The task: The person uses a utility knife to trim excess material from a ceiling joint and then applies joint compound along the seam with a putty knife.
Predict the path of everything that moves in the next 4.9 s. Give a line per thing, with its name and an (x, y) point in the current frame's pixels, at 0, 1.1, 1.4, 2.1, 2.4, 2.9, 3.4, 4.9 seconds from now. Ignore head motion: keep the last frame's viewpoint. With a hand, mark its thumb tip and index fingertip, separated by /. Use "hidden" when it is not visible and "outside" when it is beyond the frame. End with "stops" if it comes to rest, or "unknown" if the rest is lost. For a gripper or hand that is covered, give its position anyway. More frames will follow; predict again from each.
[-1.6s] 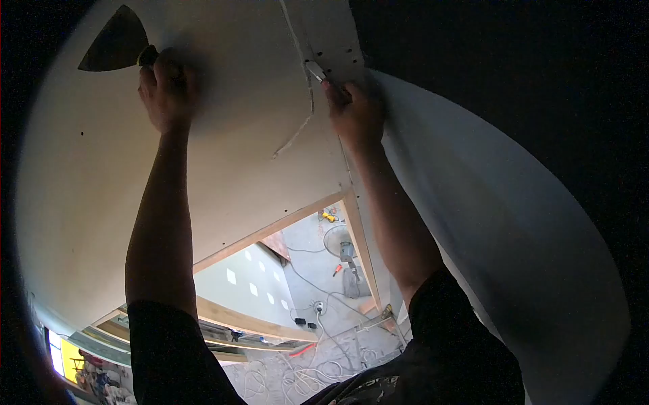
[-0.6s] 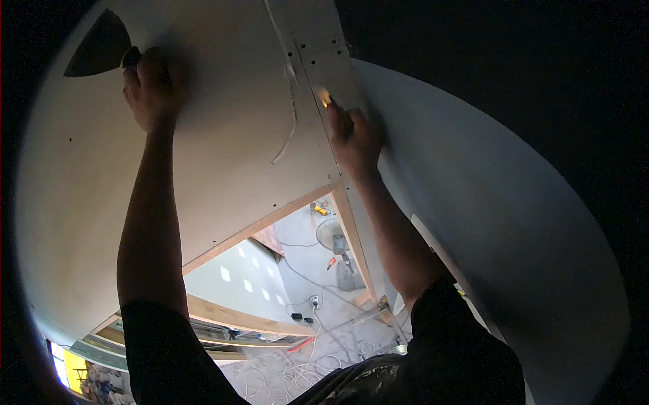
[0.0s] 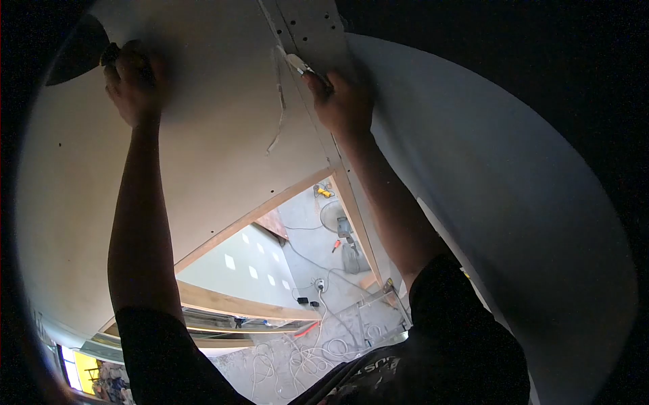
metal snap-off utility knife: (307, 72) (309, 65) (310, 69) (325, 105) (316, 74) (312, 71) (318, 98) (325, 110)
right hand: (306, 78)/(327, 88) (308, 73)/(327, 81) (310, 78)/(329, 87) (323, 110)/(340, 118) (317, 83)/(335, 96) (310, 79)/(328, 87) (316, 101)/(332, 108) (320, 114)/(339, 122)

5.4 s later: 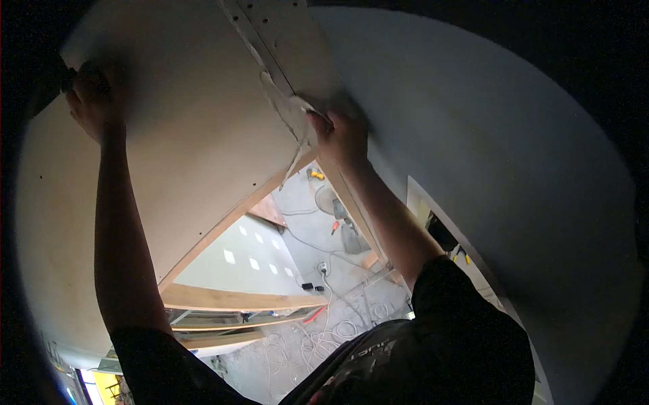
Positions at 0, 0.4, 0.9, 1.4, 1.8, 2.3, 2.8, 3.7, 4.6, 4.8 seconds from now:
metal snap-off utility knife: (311, 111) (302, 96) (297, 93) (302, 103) (305, 108) (315, 122) (321, 121) (309, 107) (309, 114) (312, 121)
right hand: (308, 117)/(329, 124) (301, 103)/(319, 113) (292, 104)/(311, 107) (298, 110)/(319, 119) (302, 117)/(319, 122) (313, 130)/(332, 135) (319, 128)/(336, 138) (317, 118)/(315, 101) (316, 124)/(315, 108) (319, 132)/(318, 116)

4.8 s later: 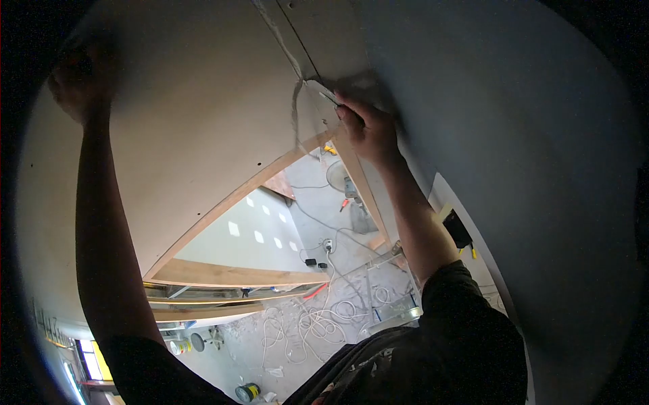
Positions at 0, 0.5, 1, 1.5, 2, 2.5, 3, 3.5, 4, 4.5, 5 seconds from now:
metal snap-off utility knife: (331, 97) (339, 108) (339, 113) (342, 114) (337, 116) (347, 136) (343, 122) (346, 133) (343, 130) (356, 146) (361, 158)
right hand: (338, 111)/(338, 92) (349, 122)/(347, 105) (346, 127)/(345, 111) (353, 130)/(353, 111) (344, 129)/(343, 113) (356, 147)/(354, 131) (351, 135)/(349, 118) (356, 147)/(354, 131) (353, 144)/(350, 128) (355, 157)/(354, 142) (362, 168)/(361, 155)

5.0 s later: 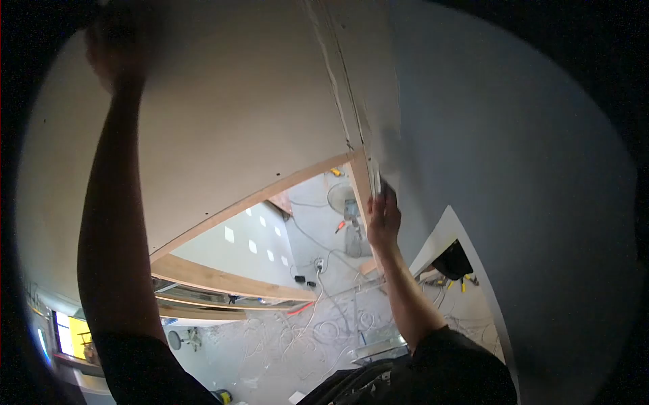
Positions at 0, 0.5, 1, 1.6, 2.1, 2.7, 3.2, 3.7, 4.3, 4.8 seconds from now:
metal snap-off utility knife: (377, 184) (384, 264) (371, 143) (385, 136) (374, 169) (387, 355) (392, 339) (373, 340) (394, 335) (391, 343)
right hand: (378, 194)/(377, 181) (369, 258)/(376, 259) (355, 147)/(365, 156) (365, 146)/(367, 155) (379, 170)/(393, 185) (384, 366)/(391, 360) (388, 344)/(387, 338) (373, 344)/(380, 347) (384, 339)/(394, 340) (383, 346)/(389, 346)

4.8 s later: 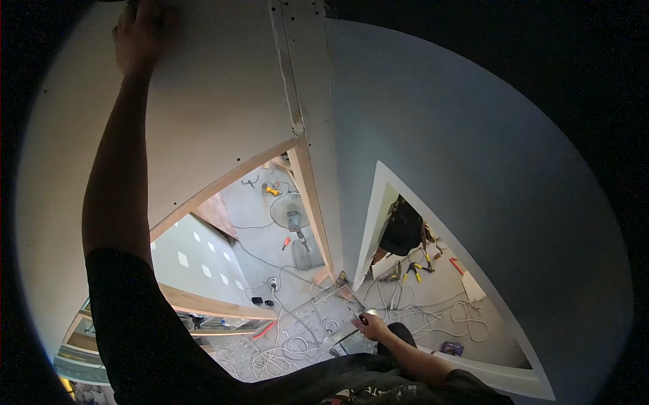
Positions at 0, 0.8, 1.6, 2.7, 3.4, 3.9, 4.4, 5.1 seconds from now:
wide putty knife with black and yellow handle: (128, 2) hidden (117, 14) (118, 4) outside outside outside outside
metal snap-off utility knife: (360, 317) (344, 320) (317, 215) (339, 273) (330, 281) (325, 246) (285, 154) (268, 145)
left hand: (163, 14)/outside (159, 8)/outside (144, 33)/(136, 13) (149, 43)/(143, 23) (156, 31)/(150, 10) (155, 31)/(149, 14) (157, 31)/(154, 16) (158, 41)/(153, 15)
right hand: (354, 320)/(360, 321) (339, 323)/(344, 317) (323, 224)/(323, 228) (353, 277)/(349, 274) (335, 286)/(338, 287) (324, 249)/(325, 252) (295, 141)/(280, 155) (281, 130)/(263, 140)

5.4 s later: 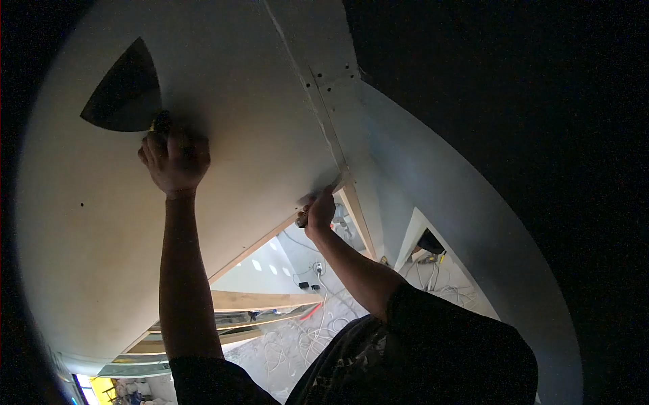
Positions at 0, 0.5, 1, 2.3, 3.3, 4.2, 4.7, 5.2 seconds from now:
wide putty knife with black and yellow handle: (132, 97) (142, 97) (349, 277) (312, 334) (320, 344) stops
metal snap-off utility knife: (319, 199) (358, 305) (342, 298) (313, 346) (322, 354) stops
left hand: (190, 133)/(181, 121) (184, 142)/(178, 131) (338, 290)/(356, 289) (317, 339)/(326, 343) (325, 348)/(333, 353) (328, 347)/(336, 354) (331, 348)/(336, 356) (325, 347)/(333, 353)
right hand: (328, 185)/(316, 193) (349, 299)/(349, 298) (355, 303)/(350, 288) (410, 307)/(408, 305) (386, 293)/(385, 285) (409, 278)/(404, 281) (413, 287)/(411, 285) (452, 312)/(452, 311)

